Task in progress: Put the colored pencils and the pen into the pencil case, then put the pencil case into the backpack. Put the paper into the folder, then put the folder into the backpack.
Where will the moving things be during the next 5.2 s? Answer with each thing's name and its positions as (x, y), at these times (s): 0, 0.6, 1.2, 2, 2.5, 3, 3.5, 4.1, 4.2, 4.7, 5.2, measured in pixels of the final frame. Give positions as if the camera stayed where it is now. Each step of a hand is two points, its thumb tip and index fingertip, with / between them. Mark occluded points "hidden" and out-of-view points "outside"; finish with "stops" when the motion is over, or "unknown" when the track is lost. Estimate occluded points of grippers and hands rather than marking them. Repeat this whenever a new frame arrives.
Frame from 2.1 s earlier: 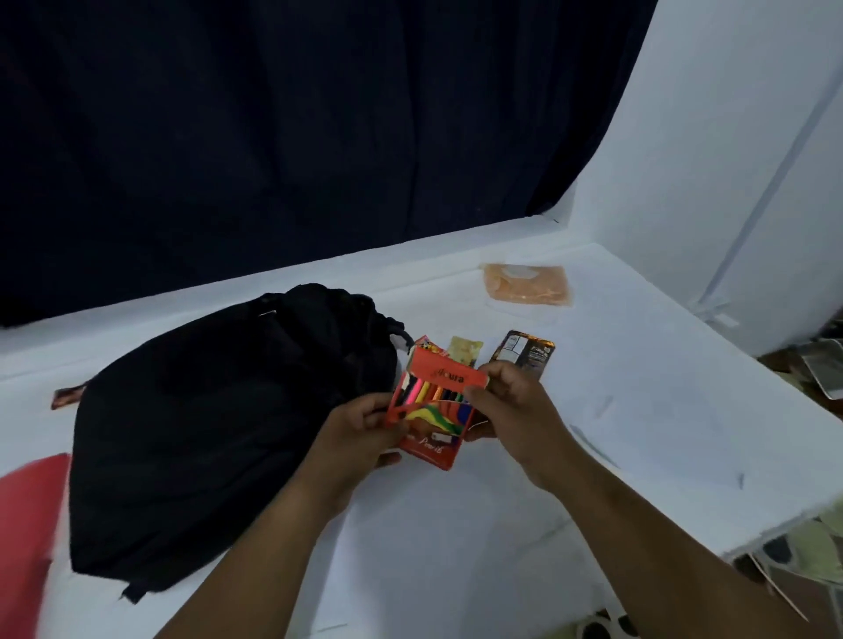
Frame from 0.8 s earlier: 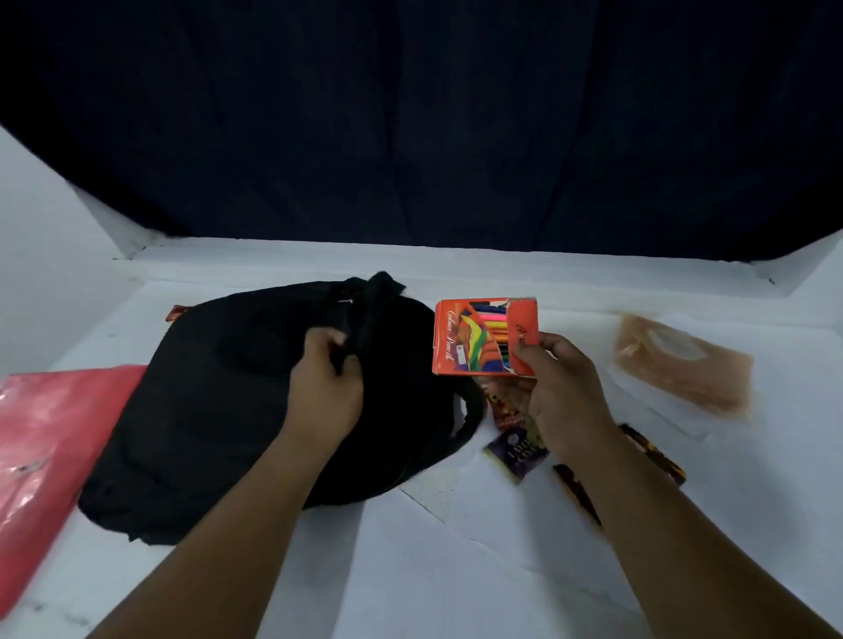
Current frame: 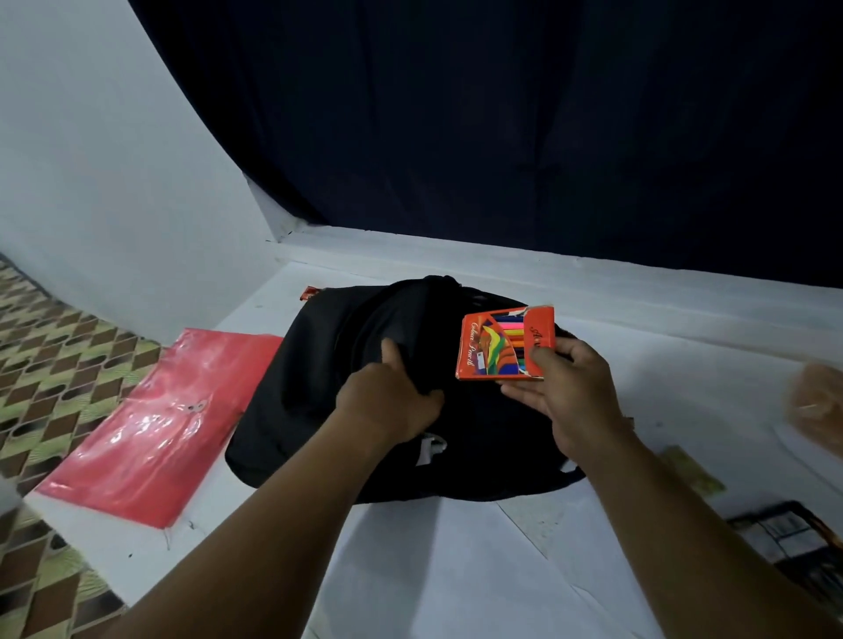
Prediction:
orange colored pencil box: (504, 344) (401, 333) (372, 323) hidden hidden hidden hidden hidden hidden hidden hidden
black backpack: (402, 389) (422, 395) (433, 384) (410, 392) (402, 394) (392, 384) (388, 400) (410, 395) (415, 392) (480, 412) (480, 412)
white printed paper sheet: (435, 573) (435, 573) (435, 573) (435, 573) (435, 573) (435, 573) (435, 573) (435, 573) (435, 573) (435, 573) outside
left hand: (438, 389)/(383, 337) (313, 319)/(324, 301) (316, 315)/(324, 295) (386, 389)/(369, 355) (329, 452)/(327, 398) (294, 459)/(305, 412) (228, 484)/(228, 411) (167, 520)/(174, 466) (166, 518)/(175, 465) (253, 566)/(261, 544) outside
right hand: (532, 349)/(530, 340) (413, 329)/(407, 330) (377, 347)/(371, 329) (479, 367)/(475, 354) (469, 454)/(490, 409) (433, 511)/(464, 465) (391, 522)/(402, 491) (283, 504)/(272, 472) (298, 491)/(280, 461) (317, 580)/(327, 545) outside

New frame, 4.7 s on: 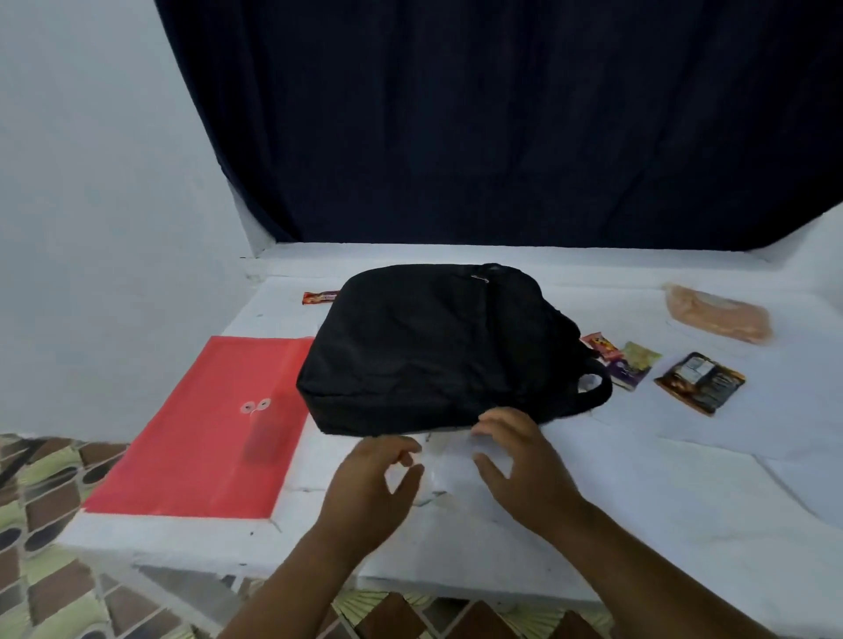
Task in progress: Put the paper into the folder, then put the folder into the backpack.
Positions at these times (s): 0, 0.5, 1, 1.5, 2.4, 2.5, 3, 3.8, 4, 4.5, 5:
white printed paper sheet: (527, 474) (622, 488) (768, 508) outside (832, 436) outside (832, 450) outside outside outside outside
white paper sheet: (803, 501) (803, 501) (803, 501) (829, 486) outside outside outside hidden hidden hidden hidden
left hand: (422, 464)/(422, 446) (544, 509)/(546, 516) (657, 476)/(637, 458) (768, 482)/(798, 514) (756, 408)/(756, 388) (770, 418)/(767, 396) (779, 436)/(761, 407) outside outside outside outside
right hand: (476, 455)/(471, 433) (628, 553)/(611, 523) (809, 451)/(807, 464) outside outside outside outside outside outside outside outside

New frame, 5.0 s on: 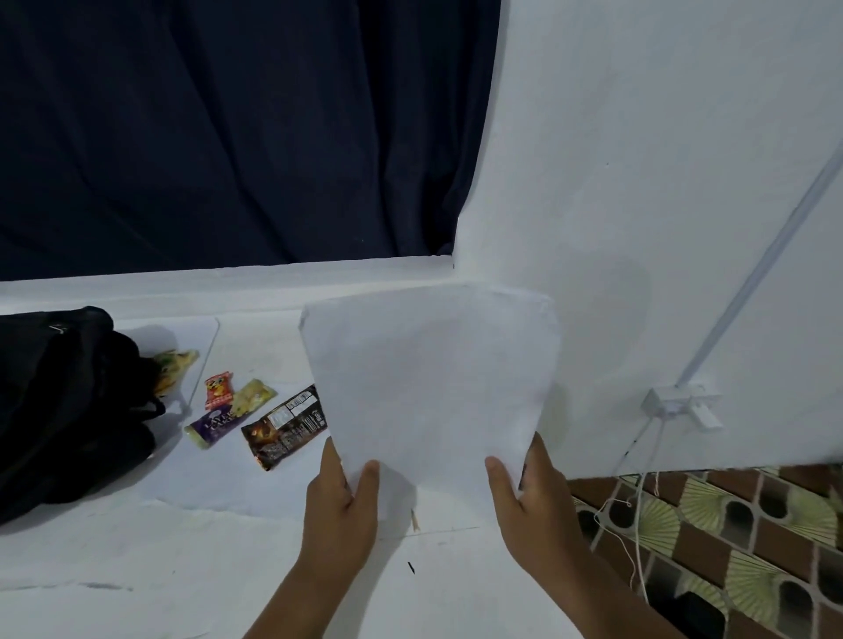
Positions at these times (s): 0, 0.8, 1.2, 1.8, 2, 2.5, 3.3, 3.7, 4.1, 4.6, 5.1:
white printed paper sheet: (432, 389) (427, 480) (423, 479) (403, 478) (407, 478) hidden hidden hidden hidden hidden hidden
white paper sheet: (237, 474) (237, 474) (237, 474) (282, 386) (265, 360) (404, 409) (428, 476) (421, 476) (410, 436) (388, 386) (387, 403)
left hand: (370, 465)/(365, 426) (360, 500)/(368, 503) (313, 509)/(316, 500) (212, 407)/(217, 418) (188, 365)/(196, 376) (407, 432)/(415, 433) (379, 477)/(390, 457) (342, 471)/(340, 452) (329, 447)/(330, 431) (302, 411)/(274, 379) (294, 422)/(279, 394)
right hand: (491, 459)/(496, 441) (498, 491)/(487, 492) (490, 493)/(483, 469) (468, 509)/(467, 493) (469, 510)/(469, 493) (468, 510)/(463, 495) (456, 508)/(462, 496) (456, 510)/(461, 501) (450, 467)/(450, 471) (425, 430)/(448, 393) (424, 446)/(432, 436)

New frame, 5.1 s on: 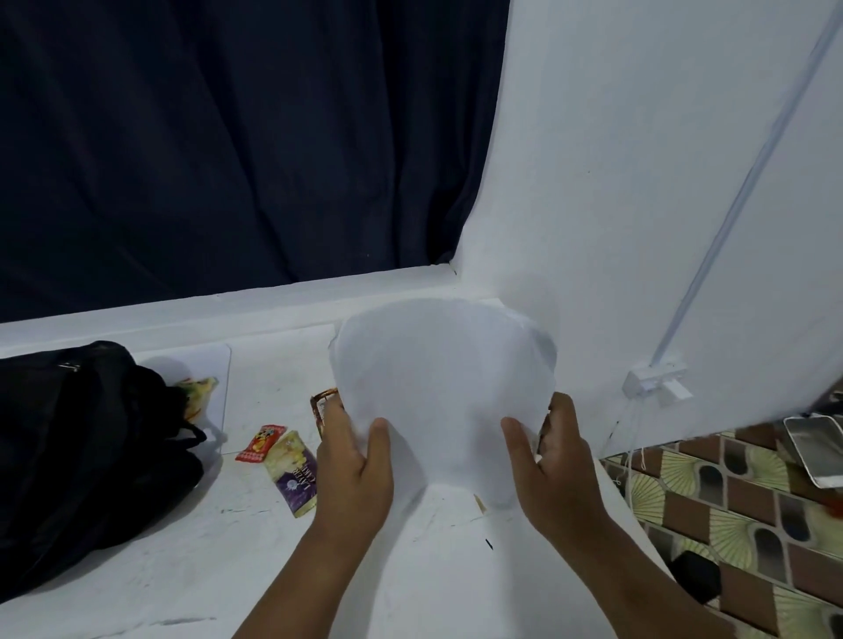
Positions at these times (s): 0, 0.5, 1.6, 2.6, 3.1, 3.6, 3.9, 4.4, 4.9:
white paper sheet: (444, 395) (437, 431) (467, 492) (444, 479) stops
white paper sheet: (479, 338) (479, 338) (479, 338) (479, 338) (451, 330) (426, 332) (426, 332) (426, 332) (448, 348)
orange plastic packet: (396, 339) (396, 339) (396, 339) (396, 339) (396, 339) (367, 343) (320, 357) (299, 368) (299, 368)
left hand: (382, 416)/(366, 392) (361, 454)/(345, 419) (423, 507)/(417, 459) (412, 492)/(397, 471) (411, 489)/(396, 471) (399, 491)/(387, 470) stops
right hand: (507, 421)/(517, 409) (503, 468)/(507, 466) (528, 480)/(527, 450) (457, 358)/(482, 340) (442, 341)/(448, 326) (383, 345)/(384, 337) (335, 360)/(335, 344) (406, 353)/(410, 331) (473, 377)/(502, 347)

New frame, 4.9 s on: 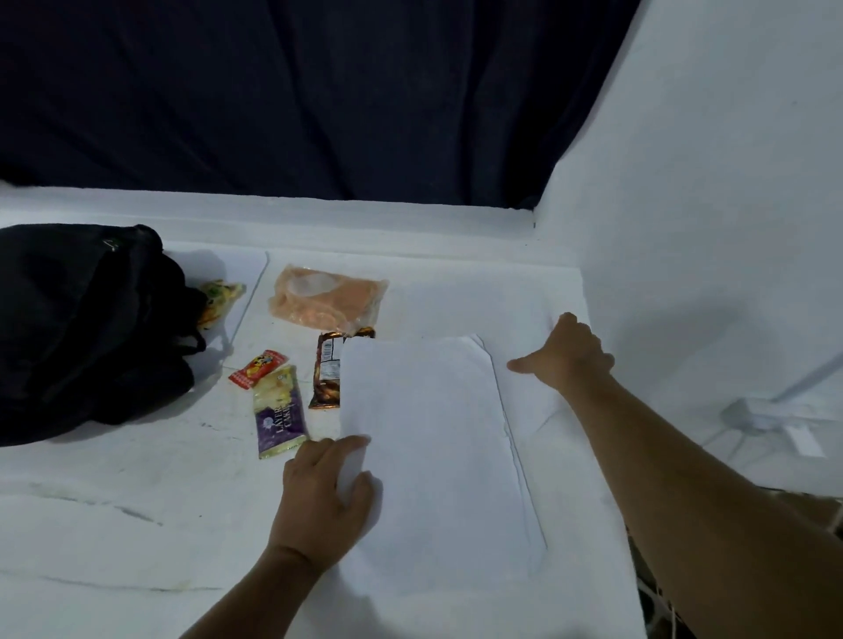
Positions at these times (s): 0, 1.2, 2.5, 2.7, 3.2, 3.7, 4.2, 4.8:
white paper sheet: (481, 323) (423, 473) (431, 324) (443, 375) (448, 383) (457, 466) (434, 461) (452, 441)
left hand: (367, 473)/(366, 443) (374, 470)/(370, 444) (357, 396)/(330, 361) (365, 437)/(329, 390) (369, 444)/(334, 382) (395, 476)/(385, 430) (359, 478)/(359, 457) (254, 457)/(248, 431)
right hand: (507, 363)/(559, 336) (471, 474)/(521, 444) (512, 405)/(524, 395) (504, 444)/(523, 420) (516, 477)/(529, 446) (535, 512)/(549, 454) (502, 481)/(513, 428) (349, 466)/(360, 413)

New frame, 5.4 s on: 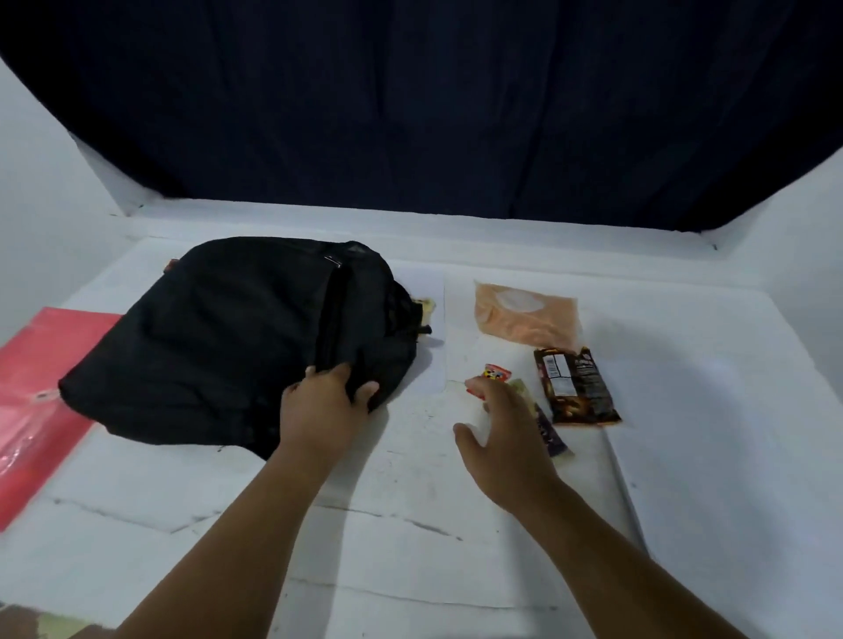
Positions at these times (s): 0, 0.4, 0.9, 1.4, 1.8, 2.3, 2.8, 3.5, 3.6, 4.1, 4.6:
black backpack: (250, 343) (187, 337) (198, 337) (208, 341) (232, 345) (287, 341) stops
white hole-punched paper sheet: (421, 323) (421, 323) (381, 332) (447, 333) (516, 330) (685, 337) (748, 444) (695, 471) (700, 477) (717, 485) (752, 486)
yellow-orange snack packet: (424, 311) (424, 311) (424, 311) (421, 331) (426, 344) stops
yellow-orange snack packet: hidden (330, 356) (330, 356) (333, 375) (364, 388) hidden hidden hidden hidden hidden hidden
left hand: (373, 381)/(347, 388) (233, 331)/(245, 333) (230, 340)/(241, 338) (239, 343)/(248, 343) (342, 373)/(330, 370) (550, 415)/(552, 405) (649, 484)/(620, 457) (662, 499)/(634, 462) (664, 502)/(637, 465) (666, 500)/(643, 471) (702, 503)/(647, 448)
right hand: (458, 424)/(466, 383) (417, 380)/(442, 351) (411, 365)/(415, 365) (512, 335)/(502, 317) (602, 359)/(594, 335) (801, 409)/(795, 378) outside (820, 538)/(837, 487) (817, 543)/(827, 488) (826, 527)/(806, 512) outside

